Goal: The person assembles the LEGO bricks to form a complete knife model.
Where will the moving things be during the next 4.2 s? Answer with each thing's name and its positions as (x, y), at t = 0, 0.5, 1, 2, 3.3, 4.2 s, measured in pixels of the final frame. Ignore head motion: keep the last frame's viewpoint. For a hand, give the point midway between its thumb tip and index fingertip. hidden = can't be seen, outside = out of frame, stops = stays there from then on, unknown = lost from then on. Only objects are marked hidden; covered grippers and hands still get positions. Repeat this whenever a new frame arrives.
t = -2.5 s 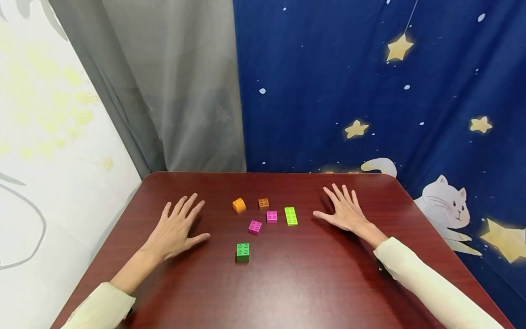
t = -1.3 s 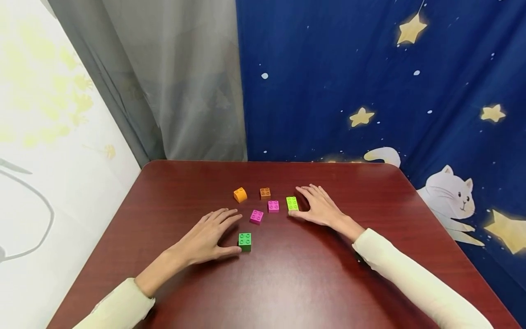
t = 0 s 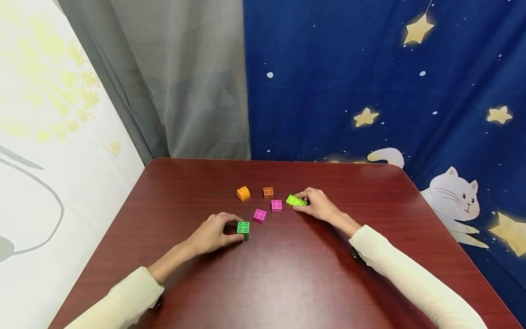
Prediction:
lime green flat rectangular brick: (297, 202) (291, 198) (270, 205) (238, 217) (233, 219) (233, 219)
left hand: (239, 232) (239, 231) (238, 231) (228, 227) stops
right hand: (289, 203) (285, 199) (264, 208) (232, 219) (228, 222) (250, 217)

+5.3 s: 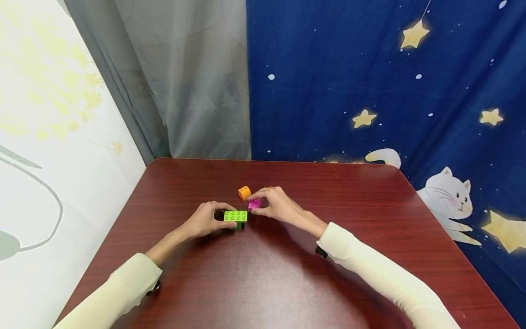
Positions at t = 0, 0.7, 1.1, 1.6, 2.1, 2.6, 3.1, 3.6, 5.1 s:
pink square brick: (255, 205) (240, 211) stops
pink square brick: (277, 203) (277, 203) (277, 203) (277, 203) (277, 203) (277, 203) (277, 203) (277, 203) (267, 199)
right hand: (244, 207) (231, 212) (228, 212) (226, 213) (225, 214) (226, 215) (230, 214) (254, 204) (260, 201)

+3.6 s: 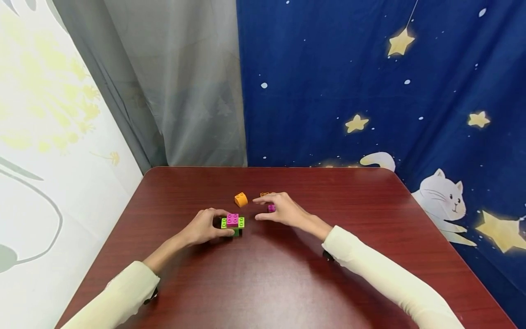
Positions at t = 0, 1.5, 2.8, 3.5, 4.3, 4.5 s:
pink square brick: (272, 208) (262, 206) (231, 215) stops
right hand: (250, 211) (256, 207) (225, 216) (224, 219) (248, 204) (256, 197)

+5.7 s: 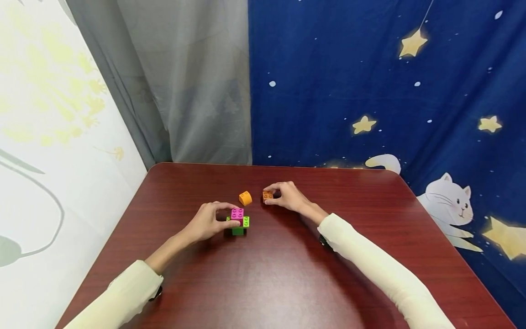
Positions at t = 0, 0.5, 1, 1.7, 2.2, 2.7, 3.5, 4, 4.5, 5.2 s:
brown square brick: (268, 196) (262, 196) (253, 199) (242, 205) (237, 208) stops
right hand: (259, 197) (253, 199) (243, 202) (233, 208) (229, 211) stops

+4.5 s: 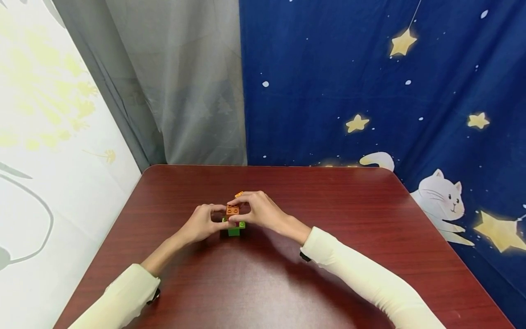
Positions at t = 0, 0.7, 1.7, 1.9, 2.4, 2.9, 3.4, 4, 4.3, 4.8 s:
orange curved brick: (238, 195) (238, 195) (238, 195) (238, 195) (241, 198) (243, 198) (251, 202) (260, 194) (257, 191) (250, 193)
right hand: (225, 213) (224, 215) (243, 205) (243, 201) (236, 200) (236, 199) (243, 203) (250, 196) (247, 193) (240, 195)

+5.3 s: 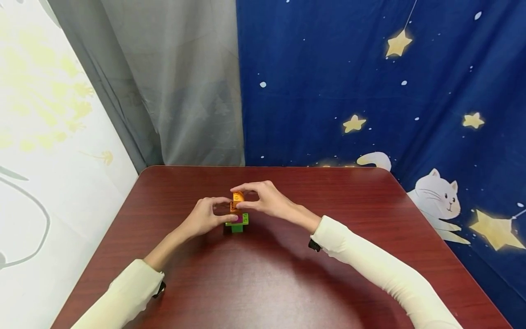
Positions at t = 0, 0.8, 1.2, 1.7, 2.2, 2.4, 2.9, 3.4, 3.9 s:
dark green square brick: (238, 229) (237, 230) (237, 229) (237, 229) (237, 229) (238, 228) (249, 227) (266, 223) (272, 217)
lime green flat rectangular brick: (237, 221) (237, 221) (237, 221) (237, 222) (237, 223) (238, 222) (248, 220) (266, 215) (273, 209)
pink square brick: (237, 222) (237, 222) (237, 221) (238, 221) (238, 221) (238, 220) (248, 216) (265, 210) (272, 204)
pink square brick: (237, 218) (237, 218) (238, 218) (238, 219) (238, 218) (238, 217) (247, 211) (265, 204) (272, 197)
brown square brick: (235, 208) (235, 210) (235, 210) (236, 211) (236, 211) (236, 211) (248, 205) (265, 198) (273, 191)
orange curved brick: (238, 197) (236, 202) (236, 203) (236, 204) (236, 203) (236, 203) (247, 197) (265, 190) (273, 184)
left hand: (231, 212) (232, 213) (232, 213) (232, 212) (231, 212) (231, 211) (241, 211) (257, 206) (264, 200)
right hand: (229, 200) (226, 203) (226, 203) (227, 204) (226, 204) (227, 204) (240, 199) (261, 196) (270, 192)

